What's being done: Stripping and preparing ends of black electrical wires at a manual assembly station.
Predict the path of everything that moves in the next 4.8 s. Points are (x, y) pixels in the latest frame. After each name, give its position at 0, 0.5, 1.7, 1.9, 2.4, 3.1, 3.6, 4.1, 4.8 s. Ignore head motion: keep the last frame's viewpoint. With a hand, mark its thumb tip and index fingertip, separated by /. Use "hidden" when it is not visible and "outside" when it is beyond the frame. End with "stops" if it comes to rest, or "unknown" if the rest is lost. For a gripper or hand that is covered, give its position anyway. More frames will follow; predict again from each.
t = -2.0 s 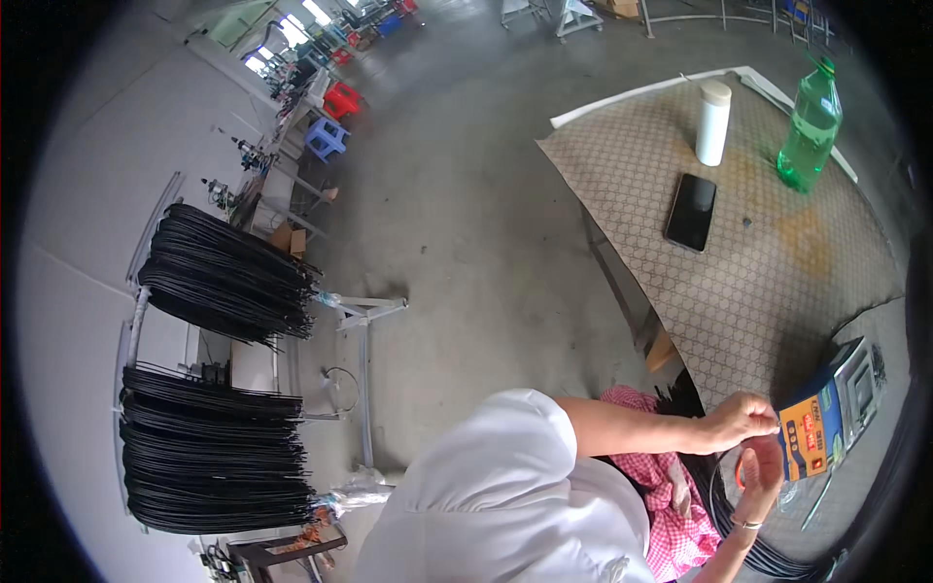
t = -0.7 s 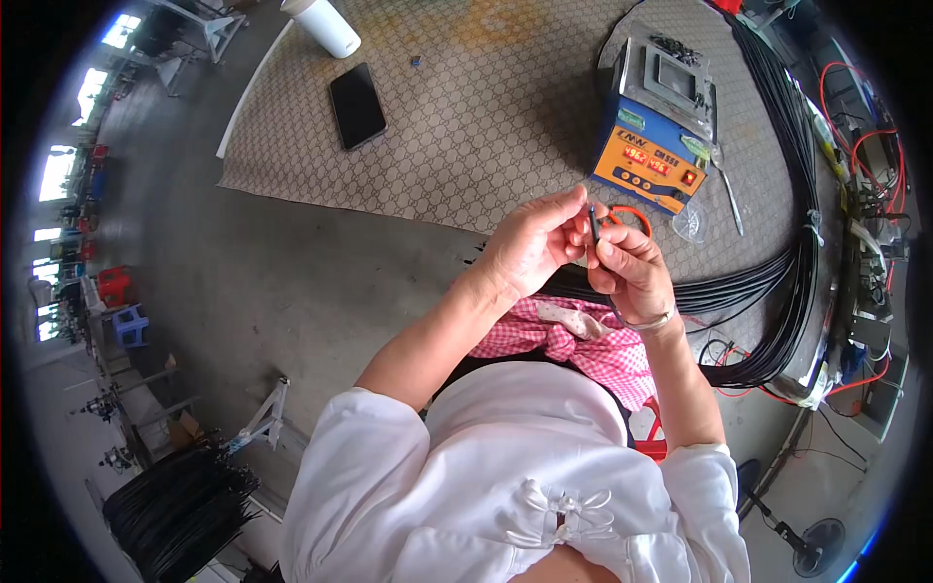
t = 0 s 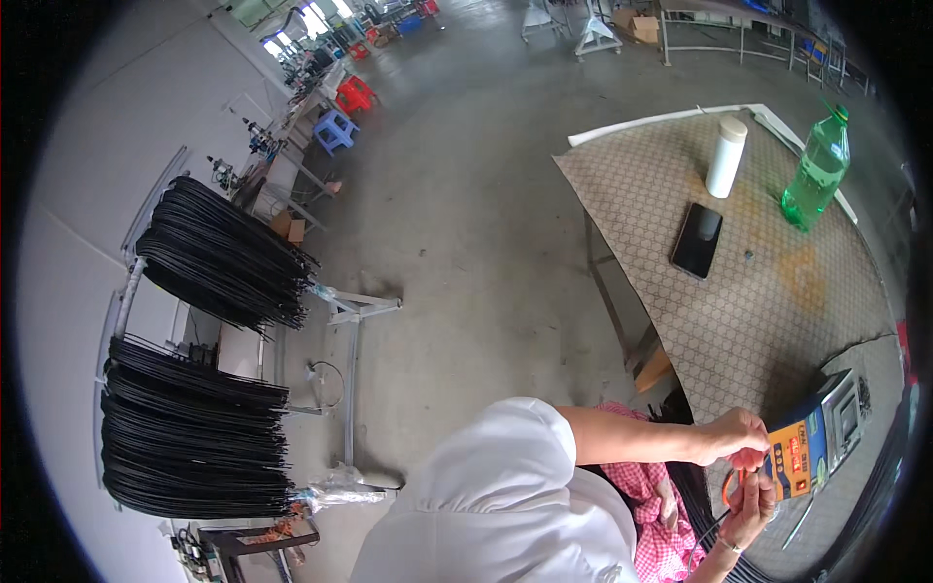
black electrical cable: (727, 512) (740, 518) (787, 537) (784, 550) (790, 537) (795, 534) (800, 525) (793, 535) (793, 537)
left hand: (770, 442)/(764, 450) (782, 444)/(776, 455) (737, 454)/(737, 458) (726, 453)/(725, 455) stops
right hand: (757, 478)/(753, 478) (768, 484)/(769, 476) (816, 501)/(818, 497) (831, 492)/(834, 490) (842, 457)/(846, 453) (844, 454)/(847, 449) (841, 460)/(841, 456) (843, 461)/(847, 457) (846, 453)/(848, 448)

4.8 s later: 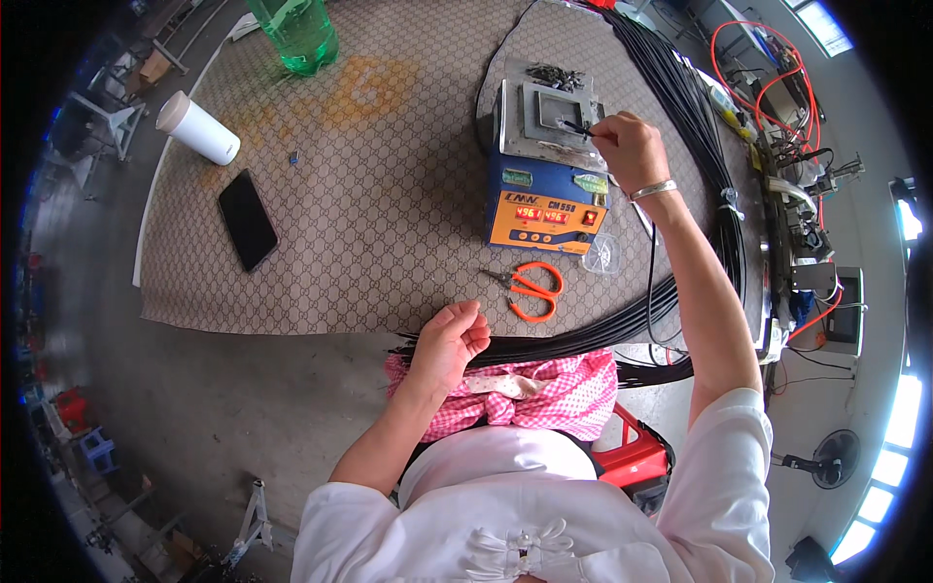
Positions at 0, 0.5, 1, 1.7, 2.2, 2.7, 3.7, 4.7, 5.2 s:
black electrical cable: (653, 248) (629, 255) (619, 312) (612, 348) (535, 356) (504, 359) (507, 356) (493, 382) (492, 380)
orange-handled scissors: (526, 287) (526, 287) (526, 287) (526, 287) (526, 287) (530, 272) (555, 324) (543, 355) (541, 352)
right hand: (602, 135)/(599, 129) (612, 174)/(613, 167) (600, 257)/(606, 244) (593, 299)/(598, 286) (554, 305)/(551, 290) (529, 279)/(529, 259) (552, 299)/(529, 293) (520, 354)/(511, 359) (517, 354)/(514, 354)

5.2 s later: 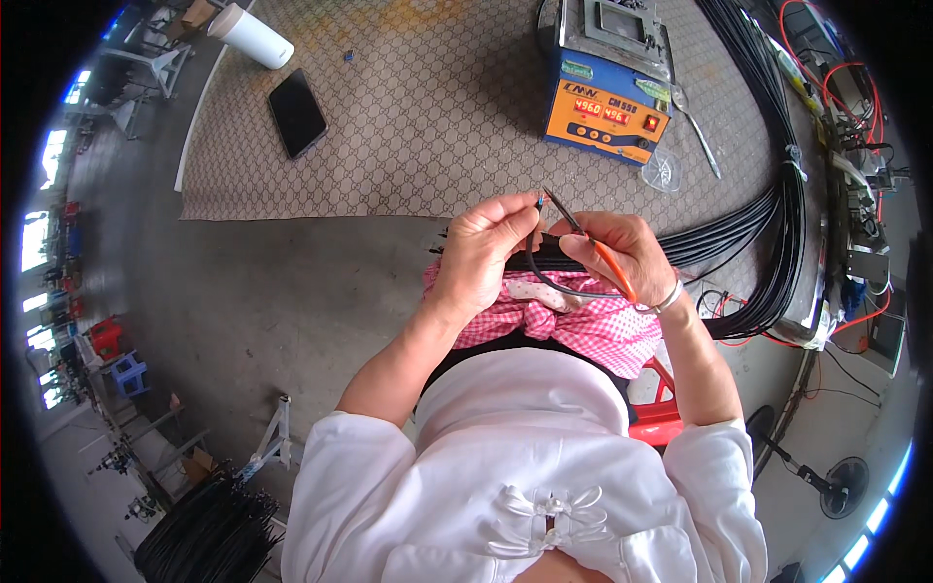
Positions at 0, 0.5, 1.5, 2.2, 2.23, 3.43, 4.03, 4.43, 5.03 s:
black electrical cable: (536, 271) (537, 270) (690, 354) hidden hidden hidden hidden hidden hidden
black electrical cable: hidden hidden hidden hidden hidden (564, 267) (569, 272) (584, 263) (595, 250)
orange-handled scissors: (593, 245) (595, 244) (591, 191) stops
left hand: (529, 213)/(539, 199) (531, 210)/(542, 196) (603, 284)/(607, 273) (618, 265)/(622, 244) (633, 262)/(636, 239) (550, 255)/(555, 262) (564, 275)/(547, 269) (565, 246)/(554, 256) (575, 235)/(580, 228)
right hand: (567, 240)/(563, 247) (566, 236)/(568, 237) (695, 359)/(699, 356) (730, 226)/(725, 207) (727, 222)/(723, 204) (576, 274)/(577, 269) (580, 280)/(577, 271) (593, 274)/(604, 273) (604, 252)/(598, 263)

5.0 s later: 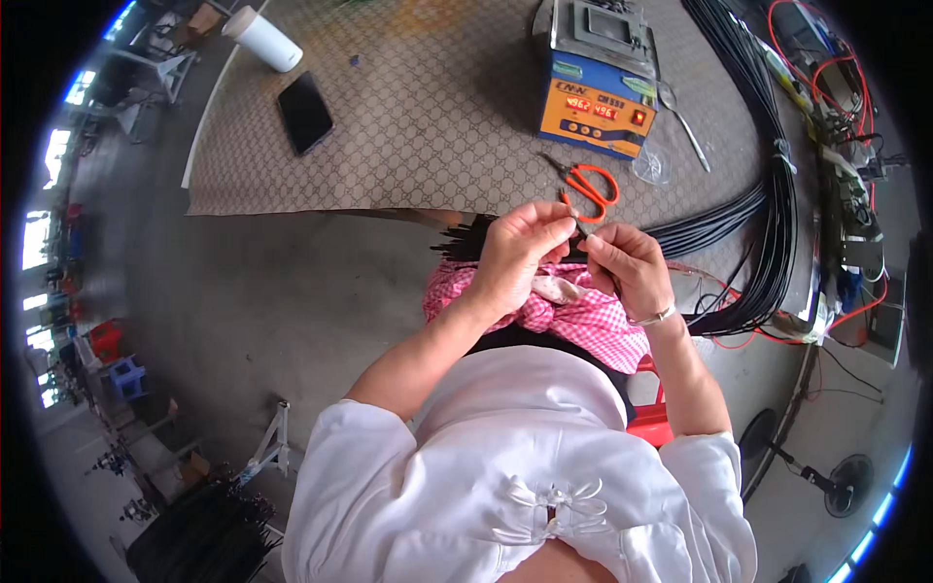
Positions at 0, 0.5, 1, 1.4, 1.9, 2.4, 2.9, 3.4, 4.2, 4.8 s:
black electrical cable: (586, 236) (580, 237) (593, 261) (608, 263) (600, 265) stops
left hand: (566, 222)/(571, 216) (565, 205)/(561, 206) (572, 200)/(581, 207) (573, 211)/(574, 205) (568, 201)/(570, 197) (561, 190)/(574, 199) (556, 184)/(561, 201) (554, 188)/(569, 198) (554, 190)/(567, 197) (548, 185)/(567, 198)
right hand: (595, 238)/(590, 250) (593, 235)/(579, 242) (599, 229)/(582, 236) (590, 234)/(597, 231) (585, 229)/(593, 232) stops

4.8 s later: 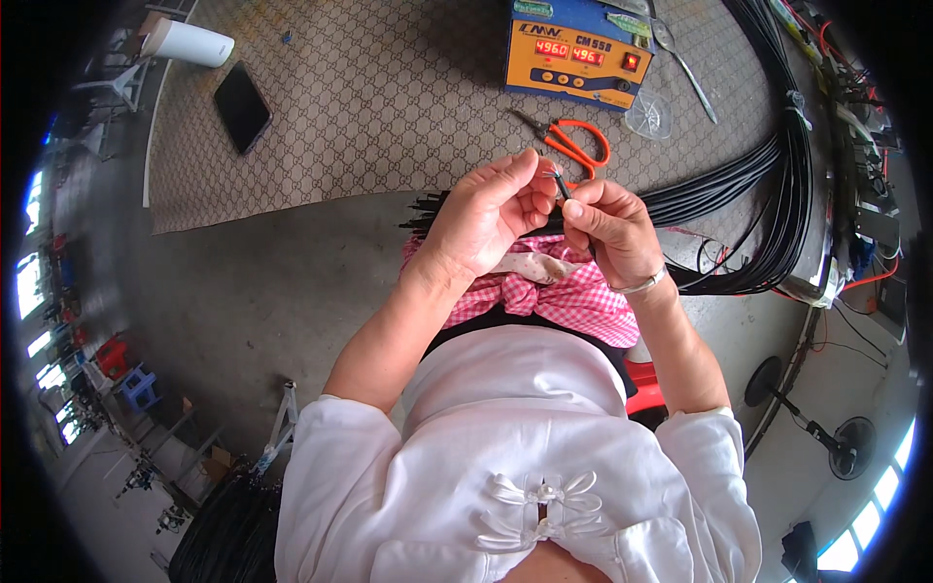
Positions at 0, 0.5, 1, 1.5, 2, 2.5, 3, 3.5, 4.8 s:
black electrical cable: (592, 251) (594, 239) (605, 248) (704, 253) (700, 250) (683, 127) (667, 122) (666, 117) (714, 134)
left hand: (521, 154)/(546, 168) (532, 156)/(550, 172) (531, 154)/(554, 159) (510, 168)/(522, 168) (503, 170)/(514, 170) stops
right hand: (576, 204)/(575, 206) (587, 192)/(572, 208) (595, 189)/(586, 194) (681, 138)/(688, 138) (678, 136)/(684, 138) (688, 127)/(689, 126) (689, 120)/(681, 118) (685, 126)/(680, 121) outside

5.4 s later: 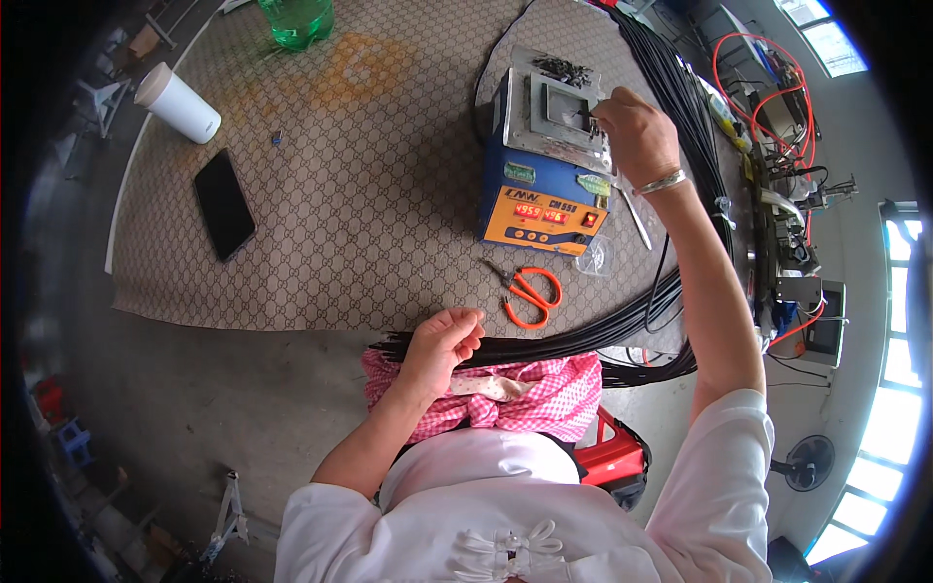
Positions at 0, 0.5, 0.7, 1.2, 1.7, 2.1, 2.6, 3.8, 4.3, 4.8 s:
black electrical cable: (663, 255) (685, 258) (685, 256) (595, 113) (585, 117) (593, 115) (671, 235) (603, 274) (628, 283) (678, 279)
right hand: (614, 118)/(602, 115) (606, 106)/(593, 103) (601, 105)/(589, 104) (608, 102)/(608, 104) (595, 106)/(601, 111) (602, 104)/(605, 106) (621, 126)/(609, 136) (598, 202)/(594, 186) (594, 186)/(595, 175) (610, 113)/(602, 114)

